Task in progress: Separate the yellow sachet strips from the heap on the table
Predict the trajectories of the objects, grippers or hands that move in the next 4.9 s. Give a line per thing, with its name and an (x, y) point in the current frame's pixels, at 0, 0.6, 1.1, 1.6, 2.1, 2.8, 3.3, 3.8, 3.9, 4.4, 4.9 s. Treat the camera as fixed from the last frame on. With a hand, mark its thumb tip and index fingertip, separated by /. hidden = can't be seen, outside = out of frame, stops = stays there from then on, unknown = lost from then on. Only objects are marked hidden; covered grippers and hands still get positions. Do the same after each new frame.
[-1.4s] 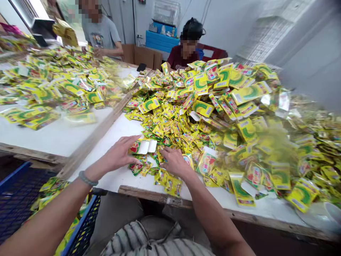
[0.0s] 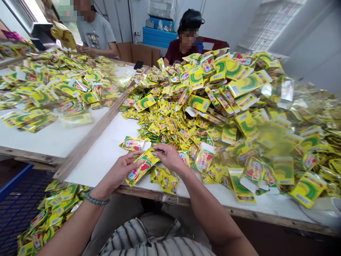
yellow watermelon-print carton: (141, 168) (135, 169) (137, 170) (139, 171) (142, 169) (139, 169) (141, 172) (109, 156) (102, 152) (65, 132) (65, 132)
small yellow-green sachet: hidden (160, 145) (154, 152) (152, 157) (152, 153) hidden hidden hidden hidden hidden hidden
yellow-green sachet strip: hidden hidden hidden hidden hidden hidden hidden (135, 164) (135, 164) (147, 156) (148, 156)
left hand: (145, 161)/(145, 152) (138, 161)/(137, 152) (144, 162)/(144, 152) (146, 164)/(147, 155) (147, 161)/(148, 152) (146, 160)/(145, 150) (148, 159)/(150, 154) (105, 134)/(92, 123) (127, 151)/(123, 146) (149, 155)/(149, 153) (149, 156)/(144, 151)
right hand: (155, 151)/(151, 151) (160, 147)/(156, 141) (154, 154)/(152, 153) (157, 155)/(151, 156) (153, 151)/(152, 150) (153, 155)/(148, 148) (147, 165)/(142, 143) (156, 181)/(155, 162) (159, 181)/(156, 165) (151, 156)/(150, 152) (150, 155)/(157, 156)

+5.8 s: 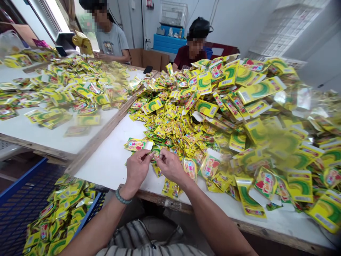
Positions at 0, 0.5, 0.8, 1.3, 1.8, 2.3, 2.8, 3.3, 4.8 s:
yellow watermelon-print carton: (138, 146) (138, 146) (138, 146) (138, 146) (138, 146) (132, 145) (151, 165) (152, 175) hidden
yellow watermelon-print carton: (190, 169) (190, 169) (190, 169) (190, 169) (190, 169) (190, 169) (190, 169) (190, 169) (193, 181)
yellow-green sachet strip: (155, 154) (164, 154) (171, 147) (165, 151) (160, 155) (162, 149) (168, 152) (159, 159) hidden
left hand: (154, 153)/(154, 153) (164, 152)/(159, 154) (172, 157)/(163, 150) (162, 149)/(156, 150) (156, 147)/(151, 150) (136, 151)/(132, 146) (158, 160)/(156, 157) (161, 172)/(159, 165) (125, 145)/(120, 138)
right hand: (156, 157)/(163, 162) (159, 157)/(159, 154) (171, 145)/(172, 145) (164, 148)/(167, 147) (159, 152)/(162, 152) (164, 146)/(166, 147) (168, 152)/(168, 151) (159, 161)/(155, 154) (195, 179)/(186, 167)

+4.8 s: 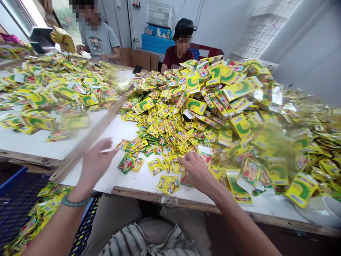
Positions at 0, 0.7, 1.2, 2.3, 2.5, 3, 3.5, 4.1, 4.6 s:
yellow watermelon-print carton: (187, 176) (98, 149) (114, 169) (126, 172) (126, 172) (134, 172) (138, 172) (136, 174) hidden
small yellow sachet: hidden hidden hidden (150, 164) (156, 154) (147, 158) (146, 156) hidden hidden
left hand: (117, 146)/(111, 139) (92, 153)/(85, 151) (118, 160)/(117, 156) (132, 163)/(130, 157) (135, 161)/(132, 156) (140, 162)/(138, 154) (145, 163)/(143, 154) (146, 163)/(144, 156) (115, 135)/(110, 128)
right hand: (188, 174)/(180, 163) (134, 153)/(136, 157) (141, 161)/(143, 157) (149, 166)/(155, 165) (153, 152)/(162, 153) (150, 157)/(157, 160) (148, 156)/(152, 160) (146, 164)/(142, 159) (163, 154)/(159, 149)

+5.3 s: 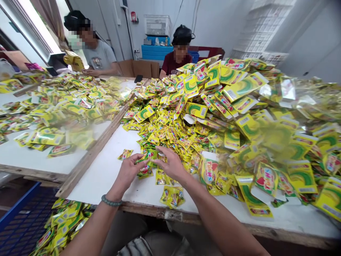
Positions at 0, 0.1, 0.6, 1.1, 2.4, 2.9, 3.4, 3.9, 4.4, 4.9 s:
yellow watermelon-print carton: (209, 170) (209, 170) (209, 170) (209, 170) hidden (164, 168) (156, 179) (153, 188) (154, 189) (150, 190)
yellow-green sachet strip: (149, 157) (152, 158) (164, 152) (162, 157) (199, 131) (180, 141) (169, 150) (157, 163) (157, 167) hidden
left hand: (150, 161)/(148, 157) (153, 162)/(152, 158) (143, 156)/(144, 157) (155, 160)/(153, 156) unknown
right hand: (154, 160)/(154, 150) (152, 161)/(153, 154) (163, 150)/(167, 152) (161, 153)/(163, 150) (199, 132)/(200, 127) (178, 146)/(178, 138) (164, 153)/(163, 150) (159, 173)/(158, 171) (160, 173)/(155, 167) (158, 174)/(151, 174)

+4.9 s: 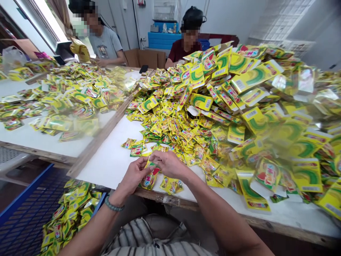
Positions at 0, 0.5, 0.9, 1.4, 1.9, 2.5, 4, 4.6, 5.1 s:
yellow watermelon-print carton: hidden hidden hidden hidden hidden hidden (150, 155) (150, 159) (148, 163)
yellow-green sachet strip: (138, 149) (138, 149) (140, 148) (152, 155) (157, 149) (167, 144) (170, 143) (163, 147) hidden
right hand: (159, 162)/(152, 162) (164, 142)/(164, 141) (161, 148)/(158, 146) (151, 160)/(156, 156) (155, 150)/(164, 150) (164, 144)/(171, 149) (164, 141)/(167, 144) (160, 145)/(165, 149) (155, 153)/(154, 147)

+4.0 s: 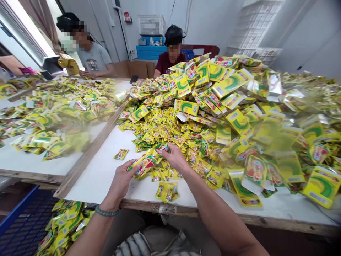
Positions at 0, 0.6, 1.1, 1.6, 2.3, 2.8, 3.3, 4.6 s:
yellow watermelon-print carton: (143, 164) (143, 168) (142, 172) hidden hidden hidden hidden hidden
yellow watermelon-print carton: (245, 188) (245, 188) (245, 188) (245, 188) (245, 188) (245, 188) (255, 168) (135, 161)
yellow-green sachet strip: (161, 150) (154, 155) hidden hidden hidden hidden hidden hidden
left hand: (143, 163)/(142, 158) (145, 168)/(145, 162) (147, 169)/(147, 165) unknown
right hand: (156, 149)/(160, 151) (152, 153)/(157, 157) (148, 162)/(146, 156) (155, 157)/(151, 152) (157, 148)/(159, 150) (152, 153)/(155, 154) (254, 171)/(254, 165) (152, 150)/(155, 151)

